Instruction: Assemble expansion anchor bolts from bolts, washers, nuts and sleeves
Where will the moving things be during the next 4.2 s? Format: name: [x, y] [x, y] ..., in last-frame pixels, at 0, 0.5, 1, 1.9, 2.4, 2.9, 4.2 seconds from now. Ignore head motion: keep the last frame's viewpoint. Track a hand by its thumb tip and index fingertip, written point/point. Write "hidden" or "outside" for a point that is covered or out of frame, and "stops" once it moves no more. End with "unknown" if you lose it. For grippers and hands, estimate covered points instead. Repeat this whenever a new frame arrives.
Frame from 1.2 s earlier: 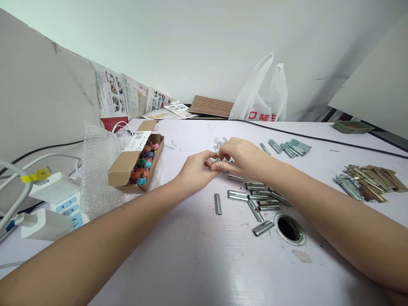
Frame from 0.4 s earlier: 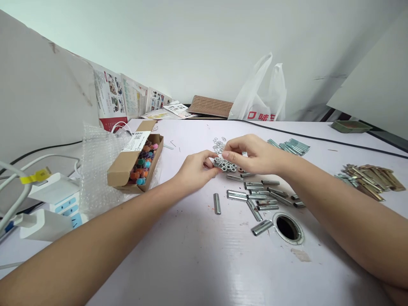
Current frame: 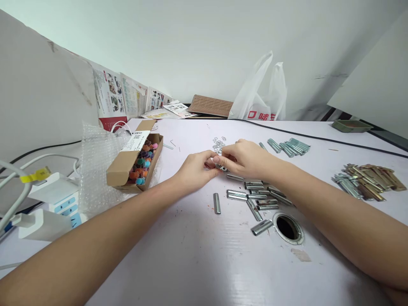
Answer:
small silver hex nut: hidden hidden hidden hidden [215, 171] [217, 162] [222, 168]
left hand: [222, 169]/[222, 162] [222, 171]/[221, 161] [220, 173]/[218, 157] [220, 171]/[217, 160] [219, 173]/[219, 160] [224, 171]/[219, 150] [226, 172]/[226, 168]
right hand: [217, 160]/[227, 164] [223, 167]/[229, 168] [238, 137]/[231, 166] [237, 143]/[217, 161] [218, 166]/[215, 156] [221, 162]/[242, 173] [335, 184]/[363, 193]

